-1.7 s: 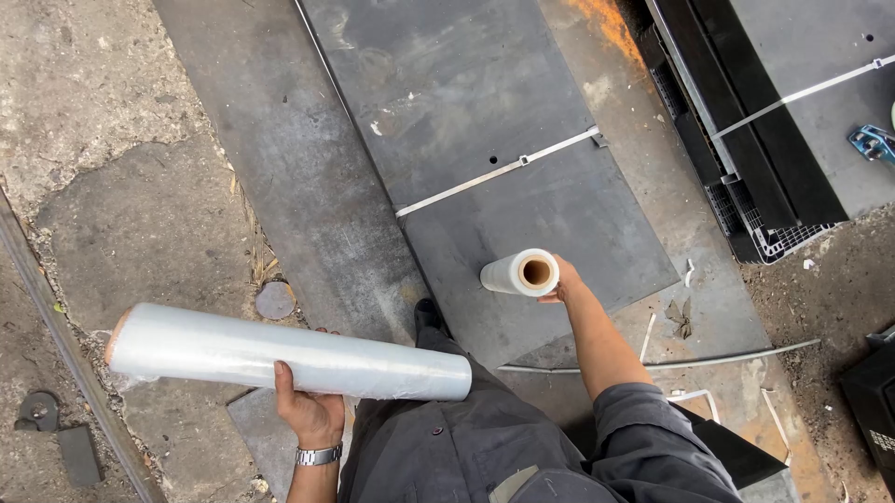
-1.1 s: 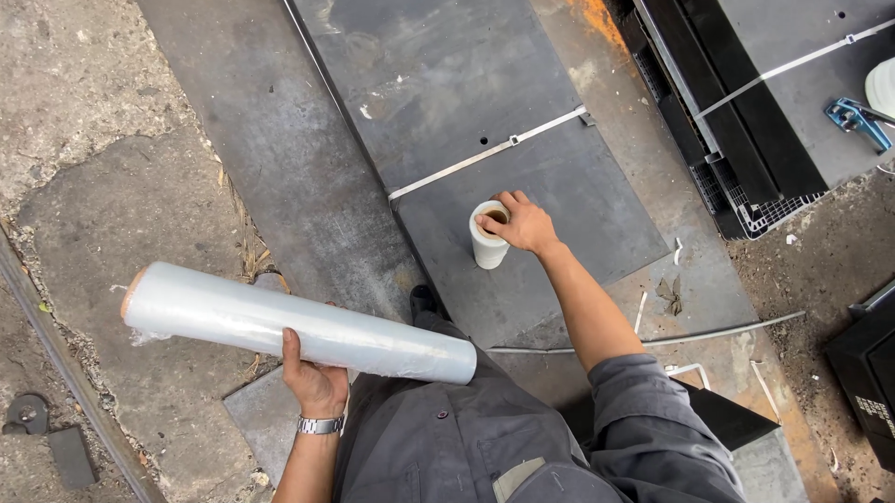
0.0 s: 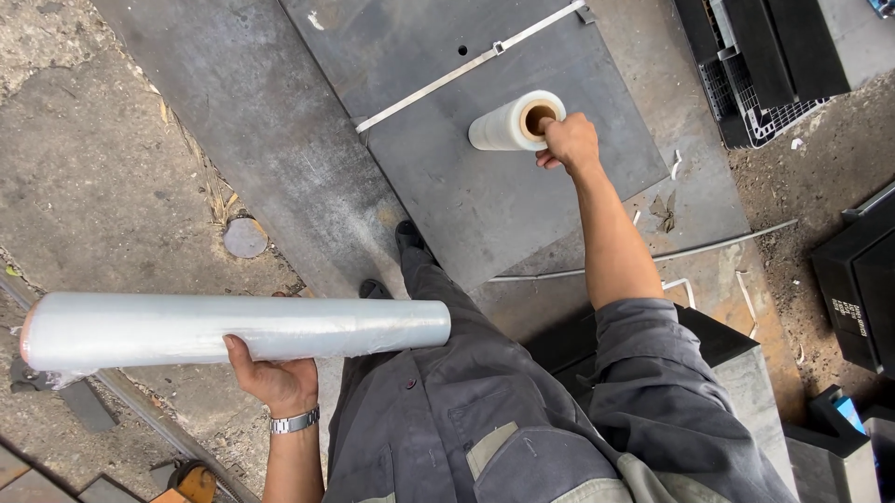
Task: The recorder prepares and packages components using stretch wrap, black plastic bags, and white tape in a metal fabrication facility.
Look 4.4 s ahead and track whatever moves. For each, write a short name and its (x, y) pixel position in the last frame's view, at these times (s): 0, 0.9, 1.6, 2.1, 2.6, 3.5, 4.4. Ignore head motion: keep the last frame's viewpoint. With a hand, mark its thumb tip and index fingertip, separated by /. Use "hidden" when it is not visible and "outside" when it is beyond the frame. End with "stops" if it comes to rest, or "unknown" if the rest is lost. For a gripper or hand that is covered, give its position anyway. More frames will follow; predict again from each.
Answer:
roll of stretch wrap: (512, 126) (511, 96) (422, 4) (434, 1) (434, 23) stops
roll of stretch wrap with frayed edge: (240, 328) (242, 319) hidden hidden (304, 265) (473, 355) (575, 444)
right hand: (544, 123)/(541, 142) (548, 53)/(573, 51) (432, 66)/(451, 21) (448, 73)/(467, 34) (398, 161)/(407, 163) (453, 421)/(465, 380) (576, 502)/(565, 460)

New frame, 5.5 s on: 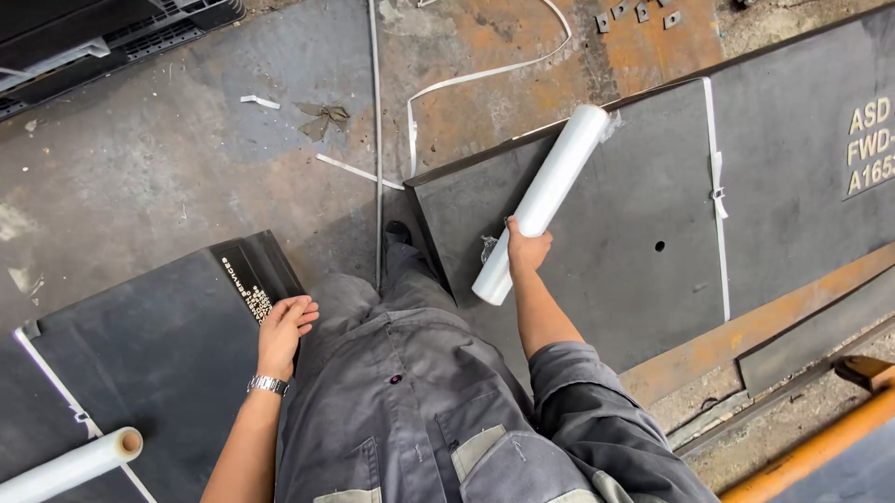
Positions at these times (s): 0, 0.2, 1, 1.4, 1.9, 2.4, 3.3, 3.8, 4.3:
roll of stretch wrap with frayed edge: (543, 203) (541, 201) (562, 210) (580, 224) (673, 168) (695, 185) (714, 182) stops
left hand: (303, 300)/(311, 299) (297, 260)/(305, 260) (279, 156)/(280, 159) (349, 196)/(351, 200) (338, 222)/(337, 227) (339, 227)/(334, 232) (374, 205)/(369, 211) (301, 152)/(305, 162) outside
right hand: (510, 214)/(546, 225) (509, 210)/(550, 226) (530, 227)/(573, 251) (547, 256)/(588, 269) (663, 161)/(673, 191) (700, 180)/(709, 212) (687, 197)/(709, 220) (488, 89)/(509, 80) outside

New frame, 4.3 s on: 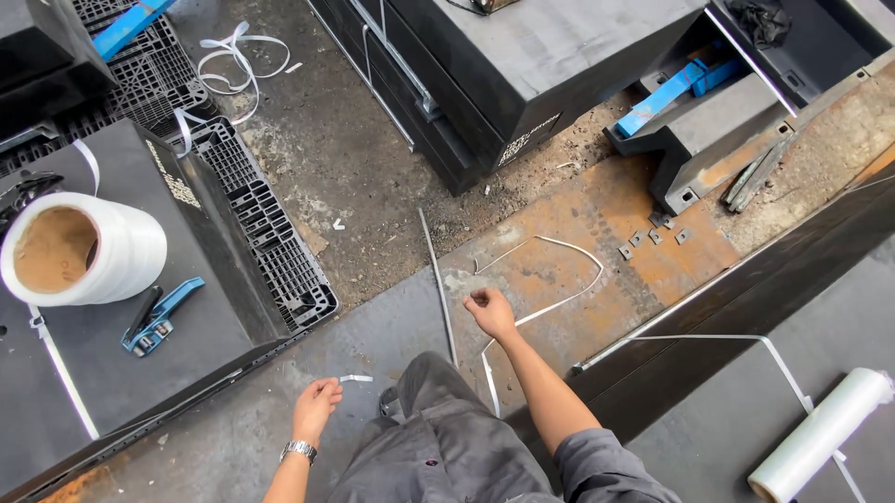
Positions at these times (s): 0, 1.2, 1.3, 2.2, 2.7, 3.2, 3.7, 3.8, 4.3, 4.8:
plastic-wrapped orange walkie-talkie: (492, 4) outside outside (243, 12) (256, 21) (269, 32) (274, 36) (275, 36) (280, 36) (288, 41)
left hand: (335, 381)/(339, 382) (377, 33)/(379, 42) (383, 14)/(381, 24) (267, 52)/(283, 68) (278, 54)/(291, 69) (287, 61)/(299, 79) (292, 66)/(305, 84) (294, 68)/(306, 86) (298, 73)/(310, 88) (301, 86)/(311, 99)
right hand: (466, 298)/(476, 295) (409, 1)/outside (374, 4)/outside (276, 58)/(290, 59) (295, 52)/(308, 62) (308, 67)/(316, 75) stops

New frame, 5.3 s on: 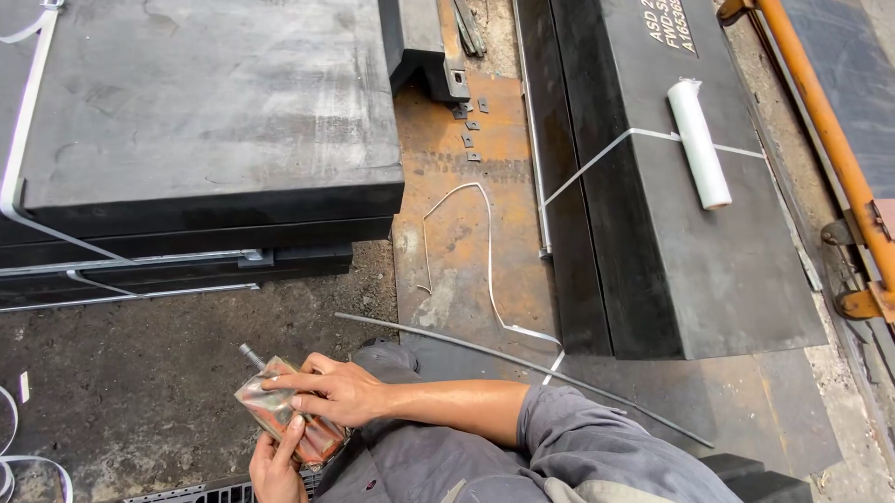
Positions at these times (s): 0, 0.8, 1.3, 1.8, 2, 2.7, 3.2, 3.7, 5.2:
plastic-wrapped orange walkie-talkie: (291, 412) (290, 413) (285, 432) (275, 444) (274, 443) (275, 447) (275, 450) stops
left hand: (293, 418)/(293, 408) (297, 421)/(294, 405) (286, 438)/(286, 421) (273, 449)/(275, 431) (274, 448)/(275, 430) (271, 453)/(276, 435) (273, 454)/(277, 437) (277, 455)/(279, 439) (274, 460)/(280, 443)
right hand: (296, 405)/(269, 380) (288, 405)/(266, 383) (279, 421)/(247, 405) (266, 433)/(233, 422) (263, 433)/(232, 422) (264, 436)/(235, 425) (261, 442)/(232, 430) (266, 442)/(237, 431) (267, 446)/(236, 435)

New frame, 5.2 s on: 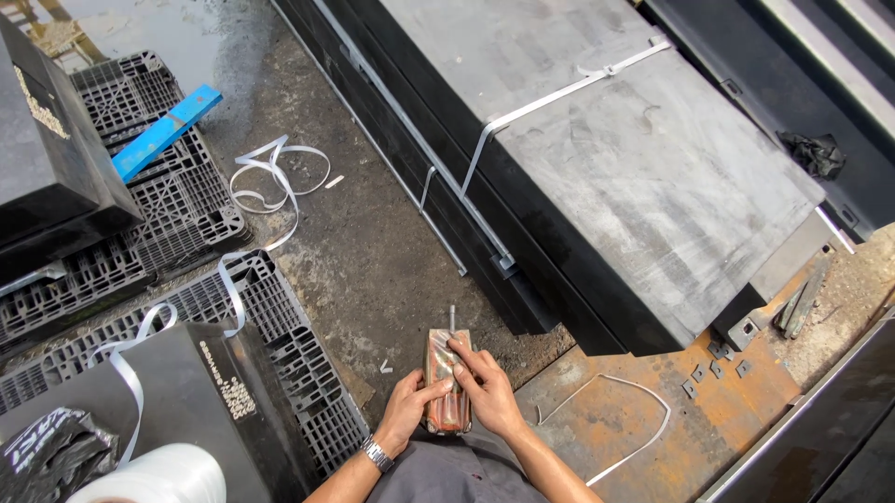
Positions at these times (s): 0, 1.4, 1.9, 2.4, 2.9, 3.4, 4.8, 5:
left hand: (446, 380)/(446, 376) (454, 381)/(453, 383) (451, 380)/(451, 384) (448, 381)/(451, 385) (451, 382)/(452, 387) (431, 367)/(429, 368) (451, 383)/(451, 382) (449, 383)/(448, 382)
right hand: (458, 370)/(452, 342) (464, 366)/(470, 349) (460, 366)/(463, 350) (459, 367)/(462, 352) (461, 367)/(464, 351) (457, 363)/(463, 349) (461, 372)/(459, 363) (460, 370)/(459, 364)

